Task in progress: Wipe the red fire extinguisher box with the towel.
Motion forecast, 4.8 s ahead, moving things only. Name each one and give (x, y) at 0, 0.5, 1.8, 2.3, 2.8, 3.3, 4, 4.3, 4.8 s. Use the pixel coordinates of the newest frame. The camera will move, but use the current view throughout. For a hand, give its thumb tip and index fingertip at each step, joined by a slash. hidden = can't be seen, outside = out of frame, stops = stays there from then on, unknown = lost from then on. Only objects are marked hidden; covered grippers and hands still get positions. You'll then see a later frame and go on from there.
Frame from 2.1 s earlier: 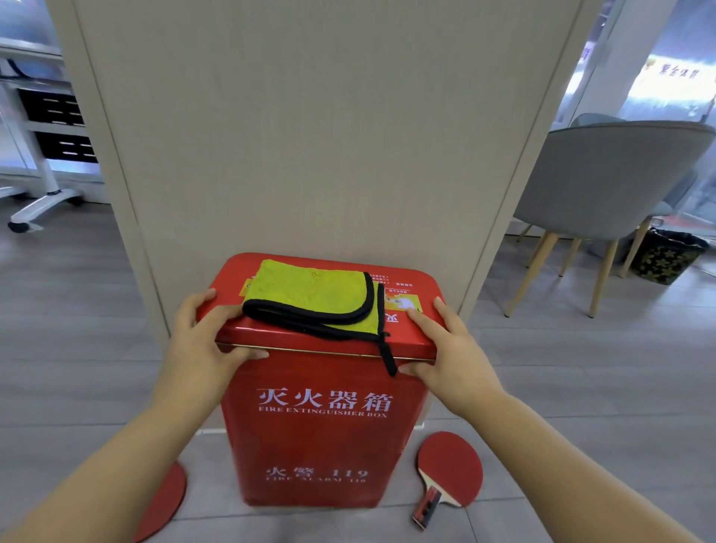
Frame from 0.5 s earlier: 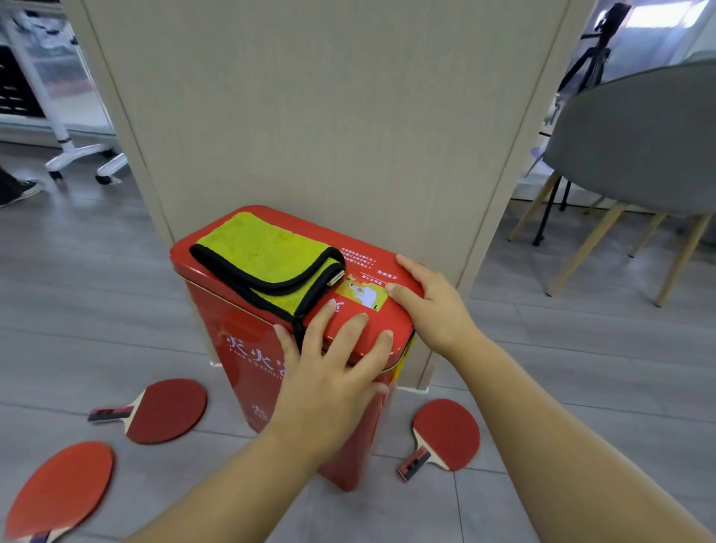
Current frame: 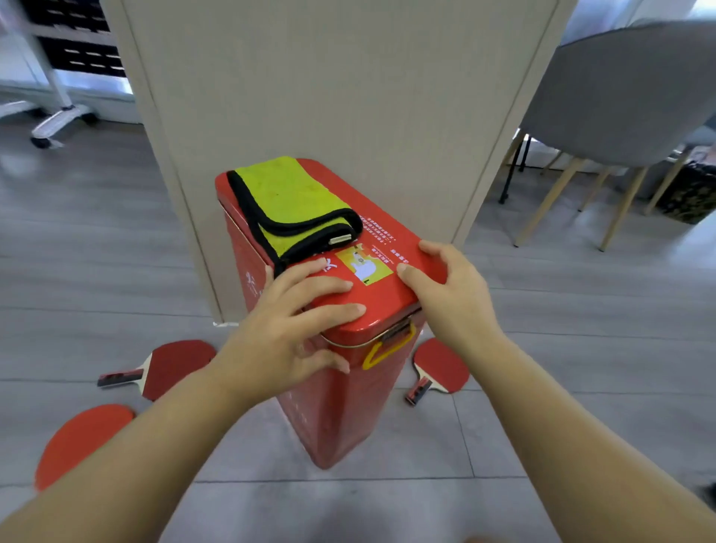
red fire extinguisher box: (330, 308) (310, 323) (303, 324) stops
yellow-green towel with black trim: (289, 209) (289, 209) (386, 273) (484, 386) (377, 343) (291, 363) (407, 372) (427, 399) (428, 408)
left hand: (358, 359)/(359, 302) (225, 390)/(240, 330) (217, 364)/(231, 331) (216, 369)/(227, 327) (174, 365)/(215, 341) (165, 356)/(214, 338) (241, 384)/(254, 341) (278, 413)/(254, 338) (279, 417)/(254, 340)
right hand: (403, 262)/(419, 235) (330, 321)/(354, 290) (309, 275)/(366, 243) (410, 390)/(466, 370) (293, 391)/(366, 346) (225, 407)/(217, 373) (384, 411)/(379, 372) (407, 446)/(410, 392) (410, 451)/(414, 402)

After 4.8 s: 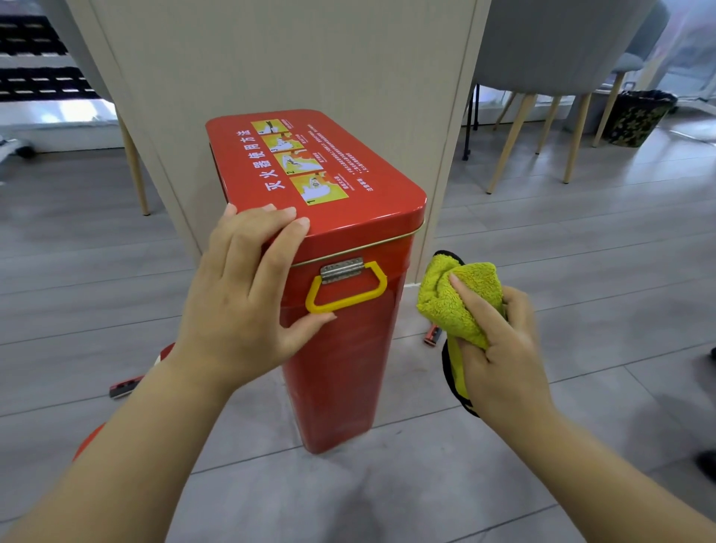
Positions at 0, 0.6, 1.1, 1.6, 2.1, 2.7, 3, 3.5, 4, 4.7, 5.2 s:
yellow-green towel with black trim: (460, 308) (416, 288) (294, 339) (406, 303) (386, 325) (319, 365) (369, 334) (331, 362) (339, 377) (340, 389) (332, 416)
left hand: (335, 305)/(299, 220) (318, 251)/(306, 219) (317, 253)/(307, 221) (305, 254)/(301, 216) (298, 261)/(294, 218) (293, 283)/(223, 221) (298, 302)/(258, 252) (301, 310)/(255, 261) (303, 322)/(261, 278) (305, 339)/(270, 307) (319, 369)/(274, 333)
right hand: (460, 329)/(457, 274) (393, 309)/(428, 248) (283, 348)/(287, 305) (412, 315)/(410, 274) (348, 345)/(400, 299) (295, 371)/(285, 344) (357, 343)/(377, 315) (315, 383)/(330, 345) (342, 373)/(333, 357) (319, 408)/(337, 375) (319, 428)/(332, 396)

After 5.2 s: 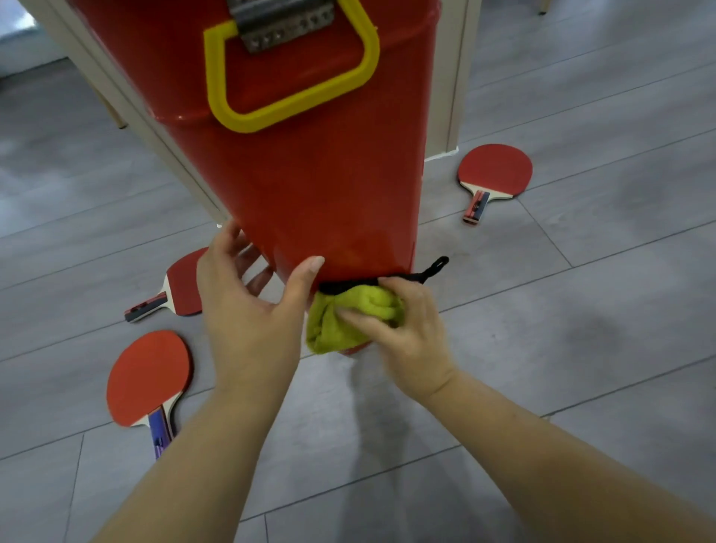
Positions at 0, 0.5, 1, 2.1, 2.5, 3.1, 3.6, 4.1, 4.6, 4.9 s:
yellow-green towel with black trim: (352, 315) (416, 291) (355, 344) (351, 365) (383, 335) (349, 350) (382, 348) (593, 119) hidden outside
left hand: (314, 253)/(241, 212) (323, 271)/(257, 233) (328, 286)/(280, 261) (325, 292)/(283, 271) (328, 296)/(287, 274) (315, 294)/(290, 274) (299, 312)/(292, 290) (124, 108)/(127, 109) unknown
right hand: (338, 331)/(349, 292) (393, 302)/(421, 260) (347, 338)/(331, 337) (349, 370)/(331, 362) (393, 344)/(388, 326) (352, 364)/(353, 338) (405, 365)/(380, 328) (607, 109)/(594, 22) unknown

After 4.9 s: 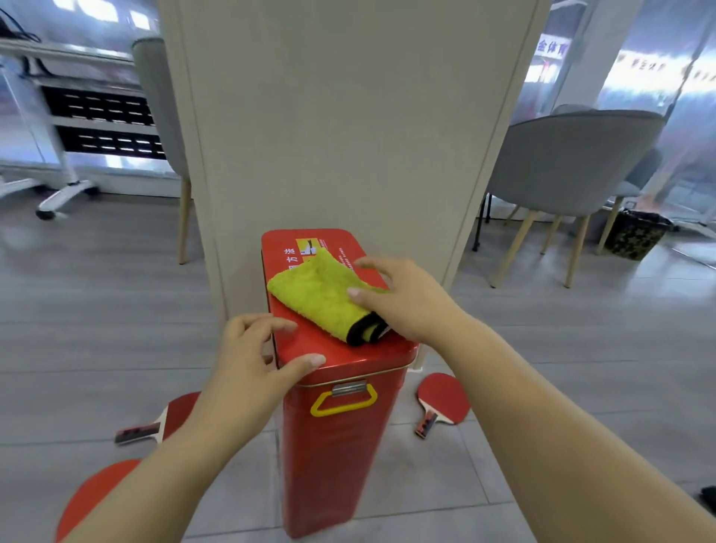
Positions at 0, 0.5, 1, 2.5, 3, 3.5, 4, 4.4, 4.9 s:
red fire extinguisher box: (336, 375) (335, 371) (334, 374) (295, 360) (295, 355) (303, 354) (333, 339) (328, 340) (318, 346)
yellow-green towel with black trim: (327, 297) (268, 304) stops
left hand: (324, 360)/(303, 330) (340, 389)/(301, 317) (313, 404)/(296, 326) (275, 385)/(228, 351) (329, 379)/(240, 345) (302, 381)/(229, 326) (245, 332)/(232, 279) (241, 328)/(228, 275) (246, 324)/(231, 273)
right hand: (347, 288)/(353, 259) (393, 326)/(382, 298) (390, 337)/(382, 307) (368, 280)/(370, 268) (345, 270)/(345, 250) (366, 273)/(371, 254) (405, 284)/(423, 269) (399, 288)/(421, 273) (380, 284)/(403, 255)

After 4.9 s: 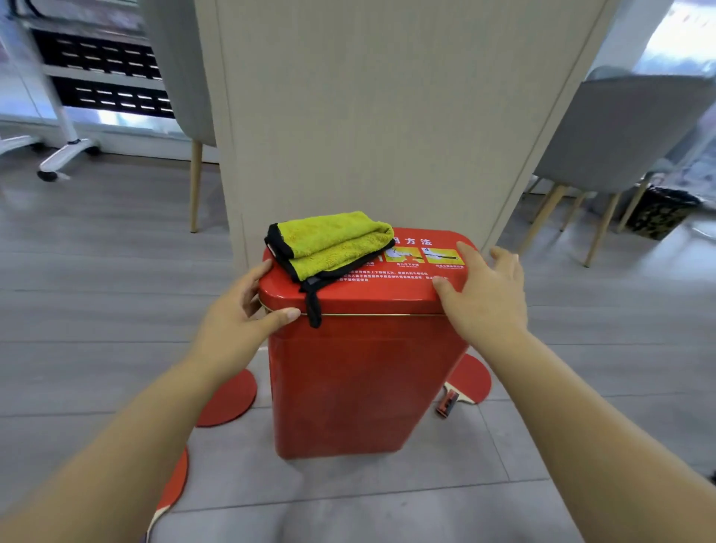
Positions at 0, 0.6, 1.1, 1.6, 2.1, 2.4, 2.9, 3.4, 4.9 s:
yellow-green towel with black trim: (328, 246) (329, 250) (395, 293) (485, 373) (477, 320) (451, 321) (339, 316) (369, 331) (323, 355)
left hand: (293, 314)/(275, 257) (298, 312)/(276, 257) (300, 312)/(277, 254) (293, 309)/(274, 261) (295, 309)/(277, 264) (274, 288)/(275, 264) (264, 276)/(277, 273) (273, 284)/(278, 266) (279, 296)/(285, 279)
right hand: (437, 273)/(461, 241) (341, 234)/(375, 238) (407, 271)/(424, 251) (482, 336)/(493, 329) (453, 319)/(484, 293) (414, 329)/(439, 294) (303, 319)/(282, 305) (330, 336)/(312, 325) (293, 352)/(277, 344)

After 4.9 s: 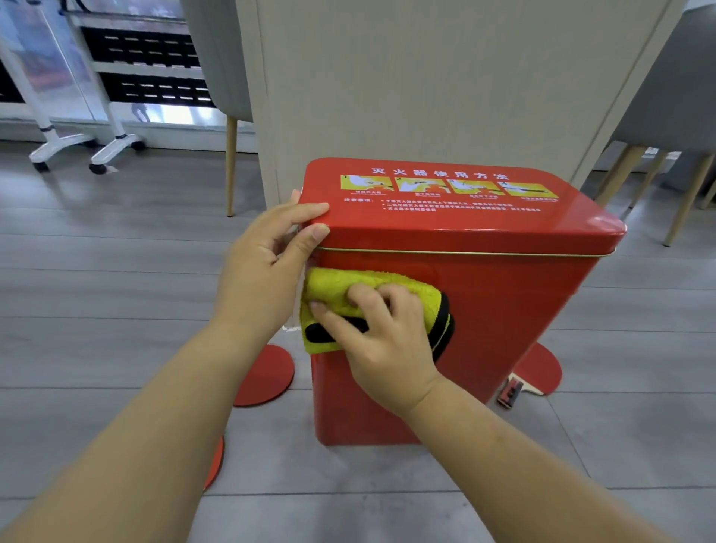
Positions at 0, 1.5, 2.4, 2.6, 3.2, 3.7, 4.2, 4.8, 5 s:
yellow-green towel with black trim: (376, 311) (403, 333) (462, 358) (504, 355) (446, 363) (369, 388) (430, 384) (486, 390) (462, 393)
left hand: (323, 223)/(330, 200) (323, 283)/(311, 263) (344, 324)/(311, 290) (346, 323)/(314, 294) (331, 324)/(313, 302) (318, 323)/(310, 297) (336, 344)/(312, 316) (334, 343)/(313, 330) (333, 344)/(318, 336)
right hand: (340, 304)/(320, 295) (393, 355)/(409, 322) (468, 365)/(442, 347) (501, 375)/(512, 339) (433, 381)/(449, 344) (351, 389)/(333, 377) (435, 379)/(405, 371) (478, 409)/(491, 376) (450, 408)/(467, 377)

